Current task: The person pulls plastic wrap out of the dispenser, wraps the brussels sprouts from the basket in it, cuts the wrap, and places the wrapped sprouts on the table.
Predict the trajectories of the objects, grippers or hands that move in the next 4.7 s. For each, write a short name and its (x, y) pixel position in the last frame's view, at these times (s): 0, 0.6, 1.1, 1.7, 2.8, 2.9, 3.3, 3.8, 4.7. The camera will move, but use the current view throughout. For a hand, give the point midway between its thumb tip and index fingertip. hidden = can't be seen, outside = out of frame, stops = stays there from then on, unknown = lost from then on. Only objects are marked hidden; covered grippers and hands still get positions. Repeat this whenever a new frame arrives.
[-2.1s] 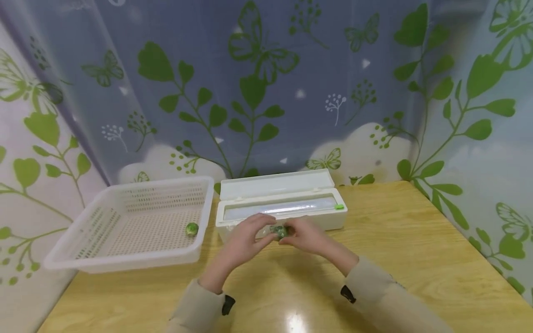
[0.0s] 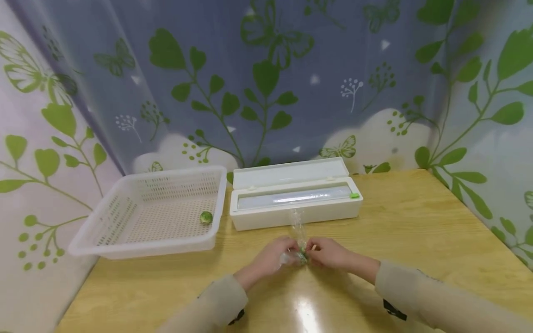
left hand: (297, 254) (295, 251) (300, 250) (303, 248) (300, 248) (300, 248) (300, 253) (302, 254) (298, 243)
right hand: (303, 249) (299, 253) (302, 251) (304, 252) (303, 248) (303, 249) (301, 247) (303, 250) (301, 239)

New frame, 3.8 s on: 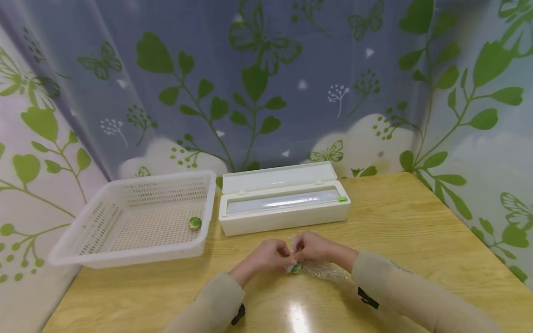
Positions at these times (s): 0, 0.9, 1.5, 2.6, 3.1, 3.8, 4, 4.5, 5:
brussels sprout in plastic wrap: (295, 267) (288, 254) (288, 254) (280, 257) (278, 237) (275, 249) (276, 249) (276, 247) (276, 243)
left hand: (291, 257) (287, 246) (286, 243) (276, 255) (277, 238) (271, 243) (274, 241) (275, 246) (273, 241)
right hand: (293, 253) (290, 242) (292, 237) (279, 251) (281, 237) (276, 247) (277, 248) (276, 240) (276, 243)

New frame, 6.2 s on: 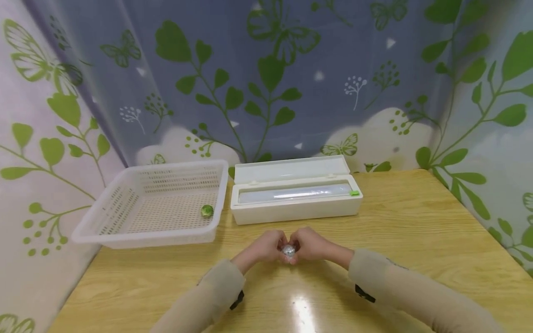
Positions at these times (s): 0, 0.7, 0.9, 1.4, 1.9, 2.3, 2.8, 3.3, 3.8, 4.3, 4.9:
brussels sprout in plastic wrap: (289, 250) (289, 246) (291, 238) (291, 220) (296, 215) stops
left hand: (288, 250) (289, 247) (287, 233) (286, 215) (292, 210) (293, 214) (295, 214) (296, 215) (295, 211) (294, 215) (294, 219)
right hand: (290, 252) (291, 244) (292, 233) (293, 216) (293, 210) (292, 213) (295, 212) (296, 214) (296, 210) (297, 212) (296, 216)

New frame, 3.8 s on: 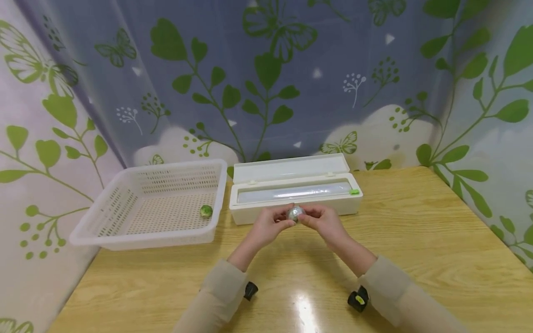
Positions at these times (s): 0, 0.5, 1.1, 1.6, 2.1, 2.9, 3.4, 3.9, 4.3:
brussels sprout in plastic wrap: (295, 214) (294, 216) (295, 218) (298, 221) (302, 220) (329, 214) (373, 212) stops
left hand: (294, 211) (293, 214) (294, 219) (297, 222) (294, 216) (267, 218) (260, 221) (264, 222) (265, 224)
right hand: (296, 210) (297, 212) (295, 215) (295, 219) (300, 218) (326, 213) (367, 210) (371, 213) (372, 213)

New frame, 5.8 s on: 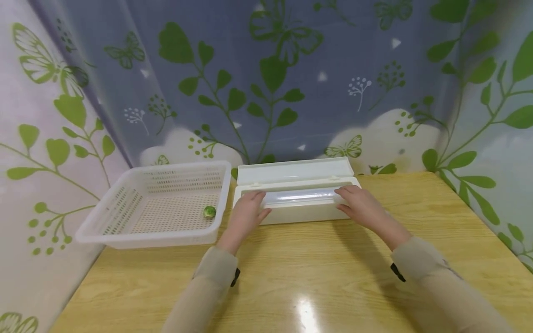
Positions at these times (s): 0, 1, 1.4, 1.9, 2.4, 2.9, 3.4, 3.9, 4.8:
clear plastic wrap sheet: hidden (299, 197) (298, 191) (301, 191) (301, 191) (301, 185) (301, 182) (301, 172) (300, 153)
left hand: (268, 199) (265, 200) (259, 194) (261, 198) (258, 196) (258, 187) (252, 178) (247, 161) (239, 136)
right hand: (332, 197) (330, 196) (332, 189) (336, 190) (338, 189) (345, 179) (348, 169) (356, 154) (366, 125)

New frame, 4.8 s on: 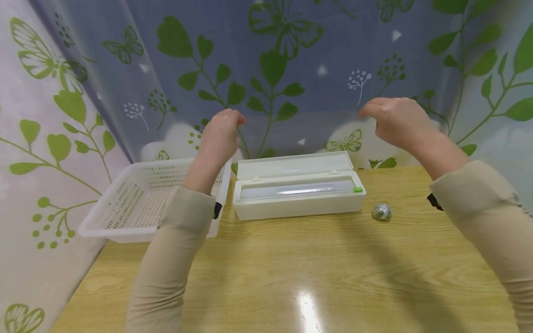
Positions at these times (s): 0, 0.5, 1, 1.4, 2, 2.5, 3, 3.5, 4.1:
clear plastic wrap sheet: (300, 148) (301, 145) (306, 168) (301, 214) (302, 241) (304, 246) stops
left hand: (238, 131) (231, 128) (228, 172) (232, 240) (238, 283) (252, 293) (253, 298) stops
right hand: (366, 119) (374, 113) (389, 158) (370, 240) (370, 280) (372, 290) (371, 287) (371, 289) (366, 290)

